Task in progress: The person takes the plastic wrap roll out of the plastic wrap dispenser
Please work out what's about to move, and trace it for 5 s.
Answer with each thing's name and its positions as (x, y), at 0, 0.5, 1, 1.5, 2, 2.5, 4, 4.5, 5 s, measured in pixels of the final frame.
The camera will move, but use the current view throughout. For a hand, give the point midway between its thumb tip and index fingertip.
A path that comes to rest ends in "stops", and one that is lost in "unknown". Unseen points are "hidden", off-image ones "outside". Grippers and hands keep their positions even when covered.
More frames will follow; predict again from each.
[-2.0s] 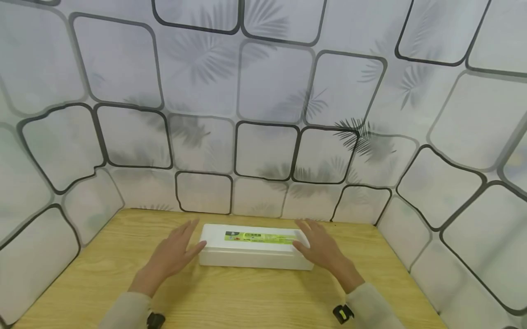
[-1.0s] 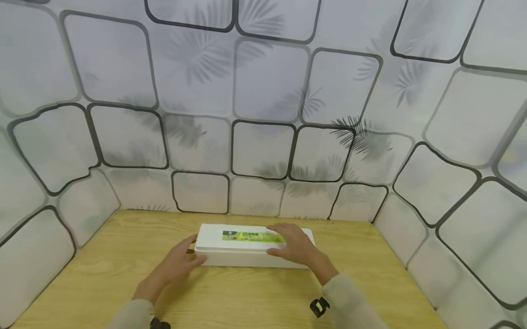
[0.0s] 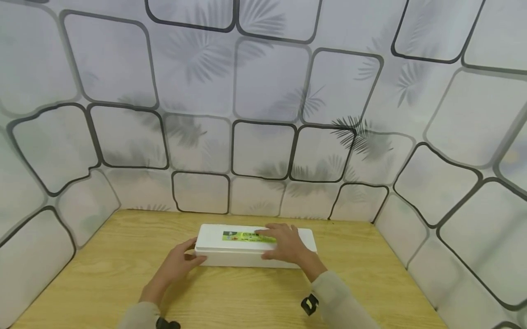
white dispenser lid with green label: (255, 239) (255, 239) (256, 239) (256, 239) (261, 234) (273, 230) (314, 226) (329, 227) (342, 230)
right hand: (257, 243) (256, 244) (256, 243) (255, 243) (260, 237) (271, 233) (311, 229) (325, 229) (336, 231)

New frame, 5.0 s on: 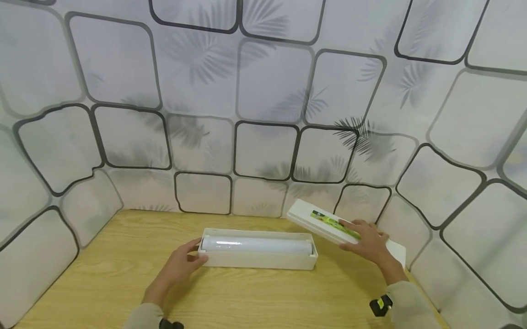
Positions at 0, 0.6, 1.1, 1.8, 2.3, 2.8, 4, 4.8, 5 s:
white dispenser lid with green label: (344, 231) (358, 238) (368, 244) (380, 252) (383, 257) stops
right hand: (338, 232) (350, 236) (360, 240) (369, 246) (373, 252) (374, 254) (372, 256) (330, 235) (318, 234)

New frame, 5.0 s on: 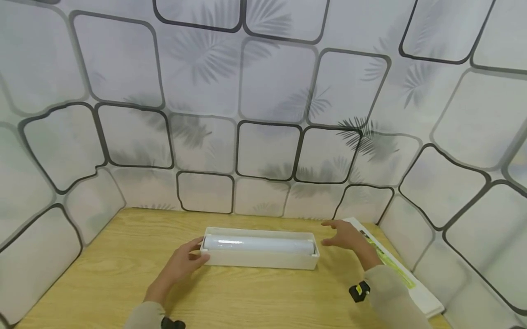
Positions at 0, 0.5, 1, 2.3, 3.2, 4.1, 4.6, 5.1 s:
right hand: (320, 234) (298, 236) (284, 241) (264, 244) (261, 243) (262, 240) (263, 237) (267, 235)

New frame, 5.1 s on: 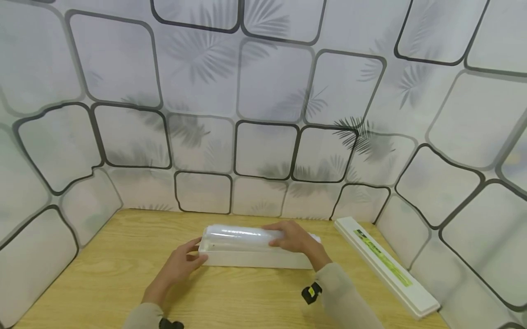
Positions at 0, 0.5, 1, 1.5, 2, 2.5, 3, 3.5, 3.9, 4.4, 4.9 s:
plastic wrap roll: (263, 238) (272, 237) (281, 239) (294, 237) (306, 235) (314, 233) (320, 232) (327, 232) (333, 233) (338, 234) (339, 236)
right hand: (265, 235) (272, 235) (282, 236) (295, 234) (307, 232) (314, 231) (320, 230) (326, 230) (331, 229) (335, 231) (337, 233)

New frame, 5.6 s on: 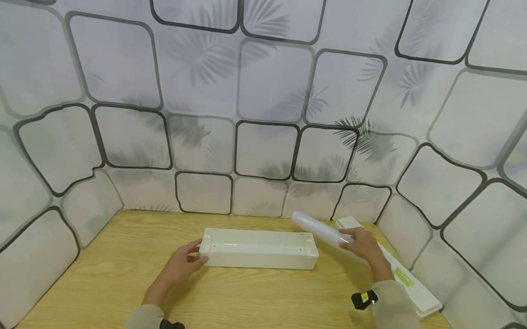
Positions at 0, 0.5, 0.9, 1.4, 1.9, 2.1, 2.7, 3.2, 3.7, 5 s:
plastic wrap roll: (339, 240) (339, 244) (339, 245) (336, 246) (335, 246) (334, 247) (333, 250) stops
right hand: (339, 237) (337, 239) (337, 241) (335, 242) (336, 243) (336, 245) stops

